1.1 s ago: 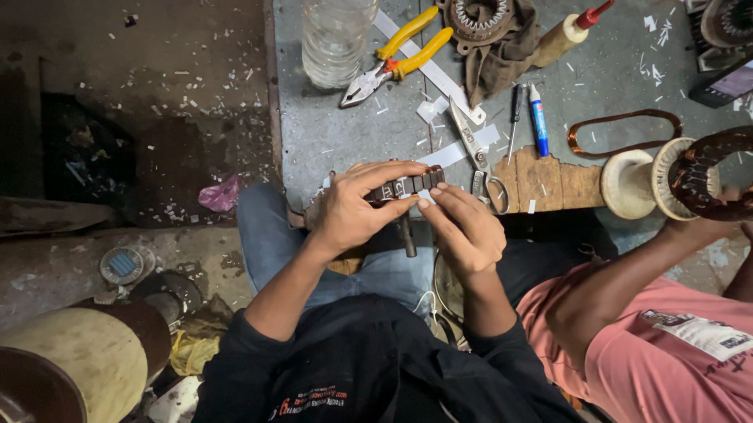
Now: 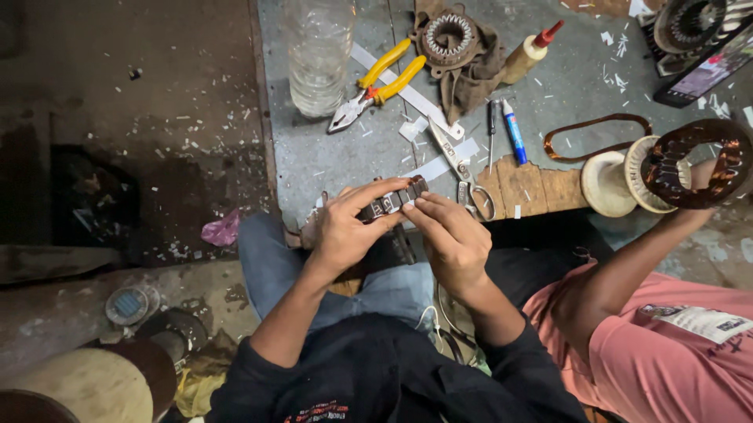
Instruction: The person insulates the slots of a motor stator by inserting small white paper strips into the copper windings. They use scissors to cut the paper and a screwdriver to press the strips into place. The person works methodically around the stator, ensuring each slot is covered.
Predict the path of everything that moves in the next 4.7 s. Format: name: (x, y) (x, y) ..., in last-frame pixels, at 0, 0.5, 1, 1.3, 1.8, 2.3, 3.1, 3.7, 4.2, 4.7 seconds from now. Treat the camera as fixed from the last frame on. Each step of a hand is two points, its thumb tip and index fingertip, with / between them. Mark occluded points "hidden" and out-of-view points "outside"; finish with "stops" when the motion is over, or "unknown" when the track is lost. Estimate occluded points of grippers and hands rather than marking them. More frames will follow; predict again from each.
copper-wound stator with shaft: (391, 201) (390, 202) (389, 201) (390, 204) (386, 210) (386, 215) (394, 216) stops
left hand: (399, 217)/(400, 183) (398, 217)/(399, 182) (397, 216)/(399, 181) (400, 217)/(401, 182) (401, 222)/(385, 186) (394, 228)/(380, 215) (399, 228)/(385, 216) (397, 234)/(387, 222) (400, 233)/(389, 221) (399, 223)/(390, 214)
right hand: (423, 220)/(409, 203) (427, 219)/(408, 204) (431, 226)/(407, 204) (424, 219)/(408, 202) (407, 209)/(415, 184) (398, 227)/(409, 212) (403, 235)/(414, 209) (406, 234)/(415, 217) (405, 234)/(415, 218) (402, 226)/(414, 212)

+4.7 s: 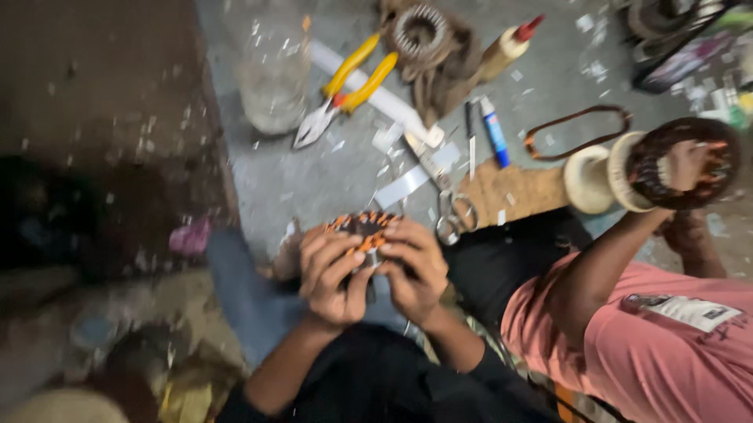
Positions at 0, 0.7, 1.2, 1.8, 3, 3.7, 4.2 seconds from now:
copper-wound stator with shaft: (366, 239) (365, 236) (364, 227) (366, 224) (339, 195) (344, 209) (344, 209)
metal scissors: (442, 186) (442, 186) (442, 186) (442, 186) (444, 191) (460, 211) (493, 263)
long white paper strip: (415, 177) (415, 177) (415, 177) (415, 177) (415, 177) (415, 177) (432, 223)
left hand: (370, 260)/(359, 253) (371, 253)/(356, 243) (357, 245)/(337, 233) (355, 243)/(358, 237) (317, 165)/(312, 156) (404, 289)/(402, 241) (403, 286)/(423, 274)
right hand: (374, 259)/(386, 244) (372, 253)/(384, 238) (390, 234)/(403, 231) (387, 232)/(388, 231) (461, 247)/(462, 226) (481, 271)/(486, 233) (471, 297)/(505, 263)

